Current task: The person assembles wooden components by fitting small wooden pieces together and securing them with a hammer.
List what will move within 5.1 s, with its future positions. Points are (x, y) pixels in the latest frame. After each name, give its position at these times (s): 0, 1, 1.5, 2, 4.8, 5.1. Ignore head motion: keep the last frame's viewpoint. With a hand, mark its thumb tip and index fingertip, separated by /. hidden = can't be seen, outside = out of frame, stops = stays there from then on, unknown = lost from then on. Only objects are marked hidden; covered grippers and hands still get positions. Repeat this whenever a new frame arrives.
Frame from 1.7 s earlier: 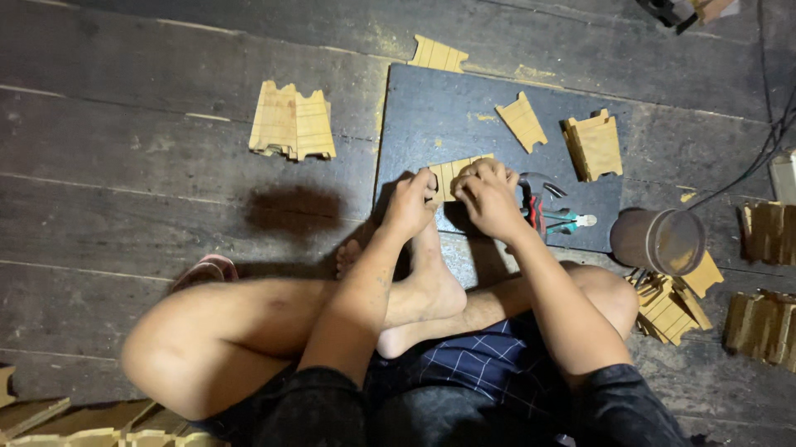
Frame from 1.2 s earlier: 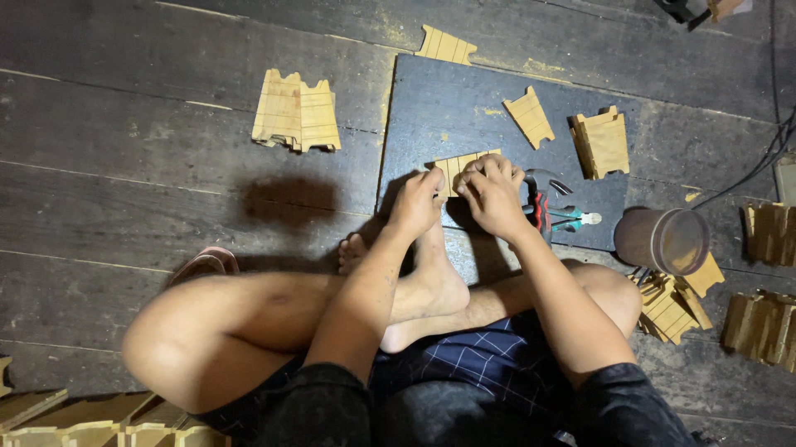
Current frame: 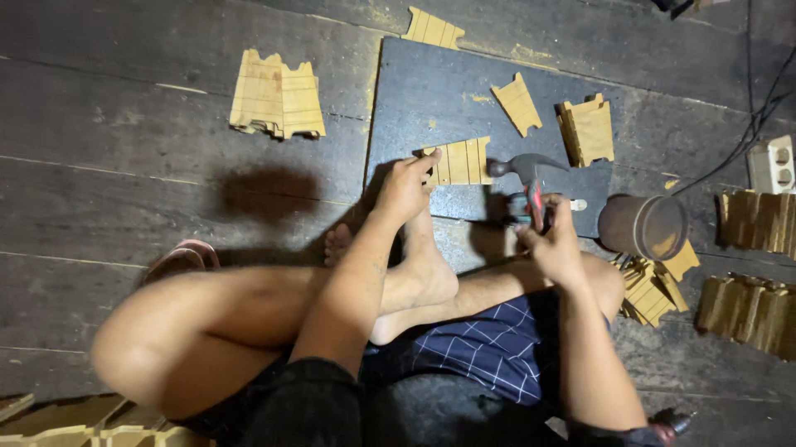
tapered wooden box assembly: (458, 163) (460, 164) (462, 159) (457, 158) (434, 172) (441, 162)
claw hammer with red and black handle: (532, 186) (478, 203) (479, 199) (462, 199) (559, 197) (565, 187)
left hand: (429, 191)/(438, 158) (425, 185)/(440, 161) (426, 184)/(441, 155) (426, 186)/(440, 163) (432, 199)/(436, 141) (436, 186)/(445, 133)
right hand: (517, 231)/(534, 206) (469, 236)/(473, 211) (469, 233)/(473, 213) (469, 241)/(468, 202) (516, 203)/(516, 204) (544, 203)/(542, 193)

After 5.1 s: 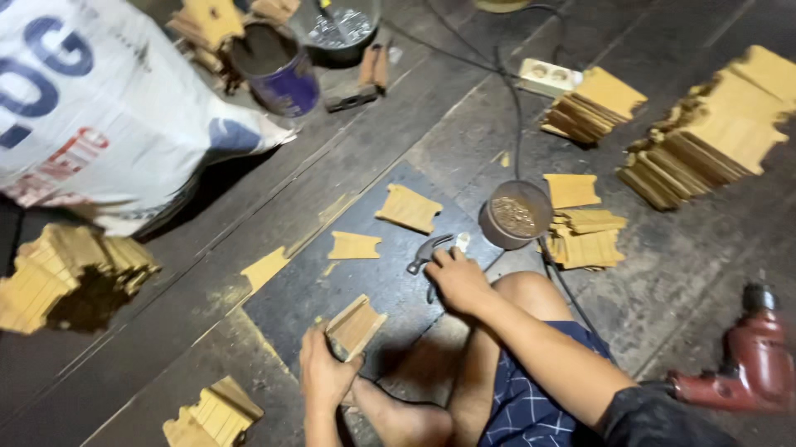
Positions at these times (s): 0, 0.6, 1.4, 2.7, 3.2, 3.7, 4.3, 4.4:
notched wooden panel: (410, 206) (410, 206) (410, 206) (405, 214) (359, 329) (362, 327) stops
left hand: (358, 358)/(327, 322) (362, 363)/(327, 323) (224, 403)/(170, 412) (366, 362)/(330, 315) (378, 347)/(349, 308) (373, 350)/(347, 314) stops
right hand: (441, 280)/(434, 274) (375, 262)/(362, 247) (425, 271)/(421, 249) (421, 239)/(414, 204) (378, 345)/(352, 311) (522, 206)/(518, 195) (515, 217)/(520, 212) (518, 210)/(520, 204)

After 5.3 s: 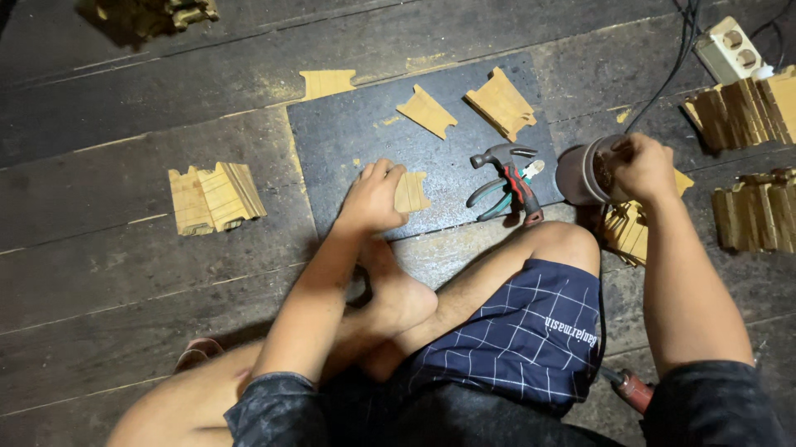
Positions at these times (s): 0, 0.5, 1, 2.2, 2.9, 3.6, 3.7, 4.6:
right hand: (613, 162)/(612, 155) (593, 171)/(593, 168) (616, 169)/(608, 160) (614, 175)/(604, 164) (570, 161)/(576, 156) (424, 205)/(431, 199) (424, 206)/(430, 199) (496, 197)/(514, 177)

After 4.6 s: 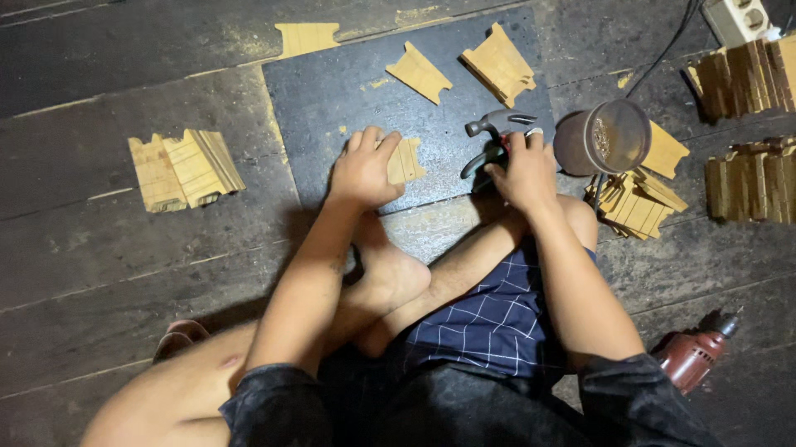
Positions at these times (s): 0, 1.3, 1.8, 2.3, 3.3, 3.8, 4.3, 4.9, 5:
tapered wooden box assembly: (397, 165) (394, 165) (394, 162) (393, 160) (392, 159) (394, 165) (394, 160) (390, 152) (387, 150)
claw hammer with red and black handle: (507, 139) (441, 192) (458, 183) (450, 187) (439, 188) (451, 195) (471, 177) (480, 160) (480, 160)
notched wooden panel: (403, 160) (399, 159) (400, 157) (399, 155) (398, 155) (400, 162) (401, 156) (394, 147) (391, 144)
left hand: (406, 190)/(397, 142) (403, 174)/(394, 139) (403, 176)/(395, 141) (399, 174)/(394, 138) (402, 178)/(393, 134) (404, 174)/(395, 133) (394, 190)/(397, 138) (422, 184)/(367, 130) (404, 185)/(369, 124)
right hand: (490, 167)/(510, 145) (440, 219)/(447, 189) (444, 221)/(450, 193) (444, 222)/(447, 200) (442, 215)/(444, 190) (442, 212)/(444, 191) (460, 207)/(473, 171) (586, 125)/(595, 111) (599, 121)/(607, 109)

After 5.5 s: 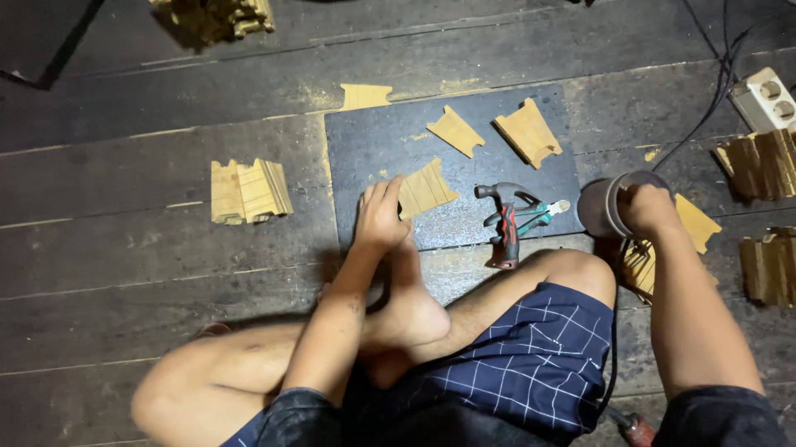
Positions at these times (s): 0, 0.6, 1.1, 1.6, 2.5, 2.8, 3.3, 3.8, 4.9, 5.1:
tapered wooden box assembly: (422, 191) (425, 202) (432, 206) (429, 199) (433, 204) (434, 203) (433, 199) (430, 197) (434, 198) (436, 201)
claw hammer with red and black handle: (507, 220) (507, 220) (507, 220) (507, 220) (507, 220) (507, 220) (507, 220) (507, 220) (486, 213) (457, 225)
notched wooden panel: (424, 187) (427, 201) (434, 204) (431, 198) (435, 202) (436, 202) (433, 192) (432, 189) (436, 196) (438, 199)
left hand: (404, 222)/(401, 177) (389, 221)/(411, 184) (399, 218)/(415, 183) (413, 228)/(414, 185) (418, 229)/(416, 188) (419, 228)/(416, 192) (415, 225)/(414, 198) (414, 228)/(411, 200) (421, 229)/(414, 203) (418, 228)/(416, 204)
right hand: (617, 199)/(626, 205) (641, 208)/(645, 198) (474, 216)/(486, 208) (467, 213)/(482, 206) (463, 232)/(462, 230) (453, 227)/(452, 219) (431, 219)/(430, 203) (429, 222)/(429, 201) (482, 245)/(496, 205) (469, 255)/(464, 220)

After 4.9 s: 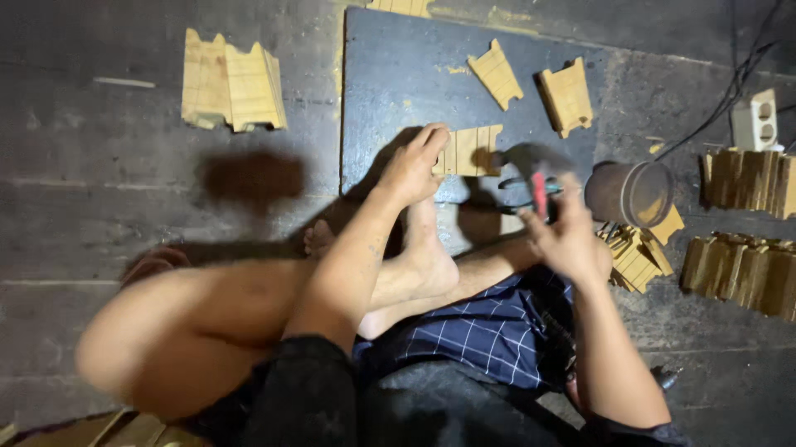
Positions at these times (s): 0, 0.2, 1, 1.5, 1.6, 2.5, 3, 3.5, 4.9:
claw hammer with red and black handle: (537, 181) (500, 187) (486, 181) (488, 193) (480, 190) (481, 186) (483, 197) (479, 192) (486, 200)
right hand: (521, 214)/(546, 175) (501, 222)/(507, 184) (500, 229)/(488, 194) (500, 232)/(488, 196) (498, 229)/(489, 195) (495, 237)/(492, 204) (488, 232)/(488, 207) (486, 226)/(488, 204) (484, 233)/(490, 210)

